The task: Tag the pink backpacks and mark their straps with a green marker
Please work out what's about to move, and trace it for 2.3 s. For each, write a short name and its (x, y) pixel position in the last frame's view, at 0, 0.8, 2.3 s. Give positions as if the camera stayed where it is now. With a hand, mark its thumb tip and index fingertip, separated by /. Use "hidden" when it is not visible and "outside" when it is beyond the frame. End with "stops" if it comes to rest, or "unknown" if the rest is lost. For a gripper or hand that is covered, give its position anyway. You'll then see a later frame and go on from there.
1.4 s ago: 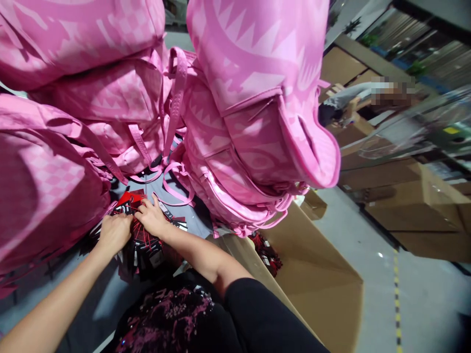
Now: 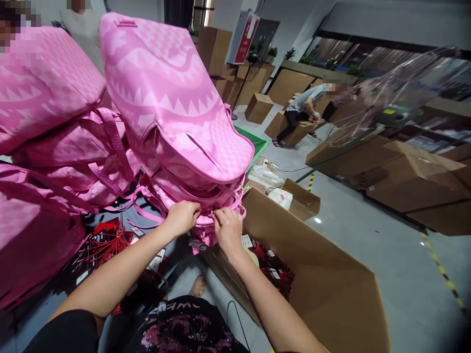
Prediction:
black hang tag with red string: (157, 259) (197, 258) (202, 240)
left hand: (197, 213)/(199, 215) (203, 232)/(209, 229) (211, 218)/(207, 220)
right hand: (216, 214)/(212, 216) (225, 209)/(224, 209) (218, 218)/(211, 221)

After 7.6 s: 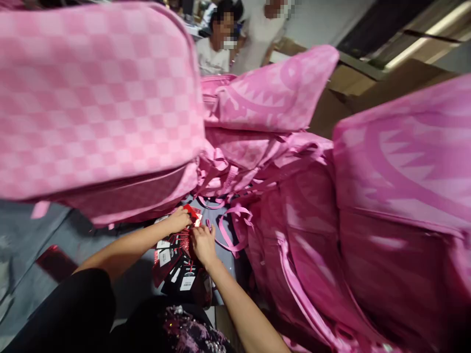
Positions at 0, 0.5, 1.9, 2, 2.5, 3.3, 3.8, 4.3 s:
black hang tag with red string: (191, 213) (211, 220) outside outside outside hidden hidden hidden
left hand: (187, 223)/(187, 226) (210, 212)/(214, 212) outside outside outside outside (406, 351)/(393, 341) (402, 347)/(385, 345)
right hand: (192, 232)/(188, 231) (215, 246)/(213, 236) outside outside outside outside outside outside/(403, 348)

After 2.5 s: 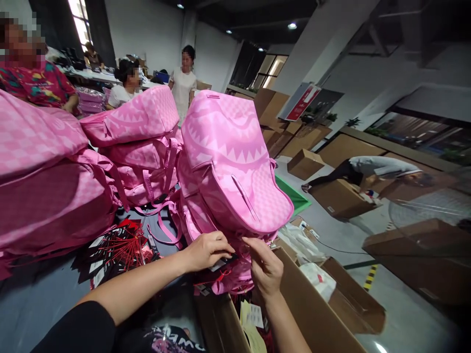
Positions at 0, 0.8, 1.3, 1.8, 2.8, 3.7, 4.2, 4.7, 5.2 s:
black hang tag with red string: (219, 263) hidden hidden hidden (228, 255) (229, 265) (243, 270) stops
left hand: (231, 254)/(235, 252) (238, 243)/(235, 240) (229, 236)/(228, 236) (229, 235)/(223, 240) (228, 238)/(231, 239) (234, 241)/(232, 240) (246, 253)/(233, 248) (241, 251)/(234, 246) (243, 254)/(238, 253)
right hand: (253, 250)/(243, 241) (243, 244)/(241, 240) (243, 243)/(230, 235) (240, 242)/(230, 236) (238, 238)/(235, 239) (239, 241)/(239, 241) (248, 245)/(248, 243) (251, 247)/(250, 246) (250, 248)/(251, 249)

